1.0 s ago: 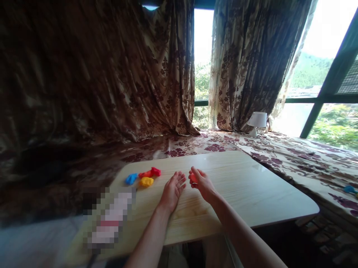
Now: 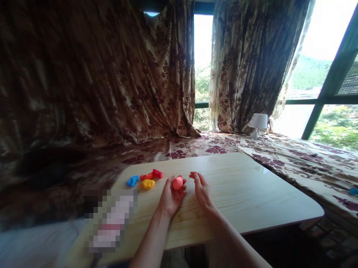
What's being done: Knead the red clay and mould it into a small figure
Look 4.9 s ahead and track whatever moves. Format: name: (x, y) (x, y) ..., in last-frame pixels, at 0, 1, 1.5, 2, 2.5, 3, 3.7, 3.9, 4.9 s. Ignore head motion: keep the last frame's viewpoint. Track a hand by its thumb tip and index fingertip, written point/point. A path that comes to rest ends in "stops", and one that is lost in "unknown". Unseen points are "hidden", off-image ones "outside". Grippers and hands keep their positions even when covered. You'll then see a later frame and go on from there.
coral red clay lump: (178, 183) (176, 187) (182, 192) (172, 194) (174, 192) (177, 185) (182, 176) (182, 181) (184, 179)
left hand: (177, 177)/(181, 177) (176, 175)/(178, 179) (181, 176)/(188, 174) (166, 175)/(177, 170) (167, 172)/(177, 166) unknown
right hand: (195, 174)/(190, 174) (195, 175)/(190, 175) (183, 185)/(178, 175) (172, 193)/(172, 177) (174, 190)/(175, 173) (176, 179)/(178, 164) (191, 171)/(189, 162) (188, 189)/(184, 173) (188, 180)/(184, 178)

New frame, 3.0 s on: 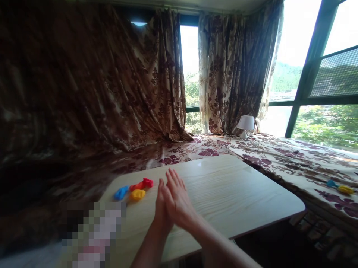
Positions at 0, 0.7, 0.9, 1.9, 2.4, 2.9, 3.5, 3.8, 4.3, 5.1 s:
coral red clay lump: (167, 194) (172, 184) (173, 190) (174, 188) (174, 192) (175, 192) (178, 189) (175, 192) (174, 190) (172, 187)
right hand: (164, 189)/(167, 173) (181, 178)/(180, 168) (178, 198)/(175, 180) (177, 189)/(174, 187) (177, 188)/(175, 192) (177, 188)/(175, 192) (179, 188)/(177, 189) (183, 186)/(179, 182) (187, 187)/(182, 183) (189, 186)/(183, 184)

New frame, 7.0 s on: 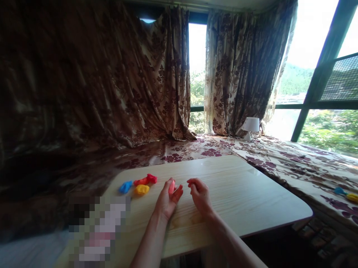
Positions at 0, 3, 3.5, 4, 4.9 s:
left hand: (174, 180)/(174, 180) (163, 178)/(180, 170) unknown
right hand: (193, 184)/(187, 183) (163, 204)/(158, 182) (163, 196)/(160, 179) (164, 188)/(161, 176) (181, 190)/(180, 180)

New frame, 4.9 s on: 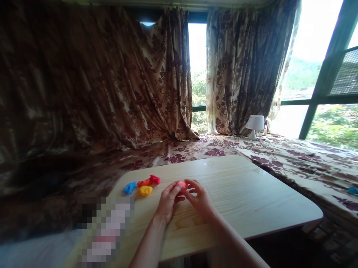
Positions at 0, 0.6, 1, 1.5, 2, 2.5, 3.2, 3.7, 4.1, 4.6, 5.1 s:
right hand: (184, 191)/(183, 181) (183, 195)/(180, 182) (183, 192)/(180, 188) (183, 192)/(180, 186) (184, 191)/(181, 186) (184, 194)/(180, 184) (183, 193)/(181, 188) stops

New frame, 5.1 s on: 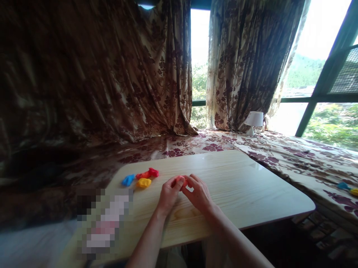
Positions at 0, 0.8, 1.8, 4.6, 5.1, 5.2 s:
left hand: (183, 178)/(185, 178) (178, 176)/(182, 176) (179, 178)/(184, 176) (178, 186)/(178, 177) (179, 172)/(184, 178) (179, 173)/(183, 176)
right hand: (182, 185)/(181, 181) (183, 184)/(181, 185) (182, 187)/(179, 180) (185, 195)/(183, 183) (182, 186)/(182, 176) (183, 185)/(180, 179)

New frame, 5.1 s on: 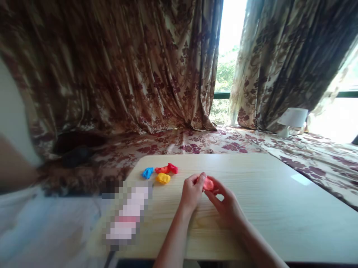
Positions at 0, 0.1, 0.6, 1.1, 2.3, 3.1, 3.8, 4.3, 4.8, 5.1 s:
coral red clay lump: (207, 184) (208, 185) (208, 188) (210, 187) (211, 185) (212, 185) (212, 188) (210, 186) (220, 195) hidden
left hand: (205, 174)/(209, 182) (206, 176)/(209, 179) (208, 182)/(208, 181) (208, 181)/(208, 181) (211, 184)/(210, 180) (213, 185)/(212, 182) (212, 184)/(214, 186) (214, 186)/(213, 184) (228, 197)/(223, 190) (225, 196)/(221, 188)
right hand: (208, 190)/(207, 178) (209, 190)/(206, 181) (207, 192)/(203, 183) (208, 190)/(205, 183) (218, 181)/(209, 182) (218, 184)/(212, 187) (217, 185)/(211, 186) (215, 186)/(211, 184) (222, 175)/(216, 172) (213, 179)/(208, 170)

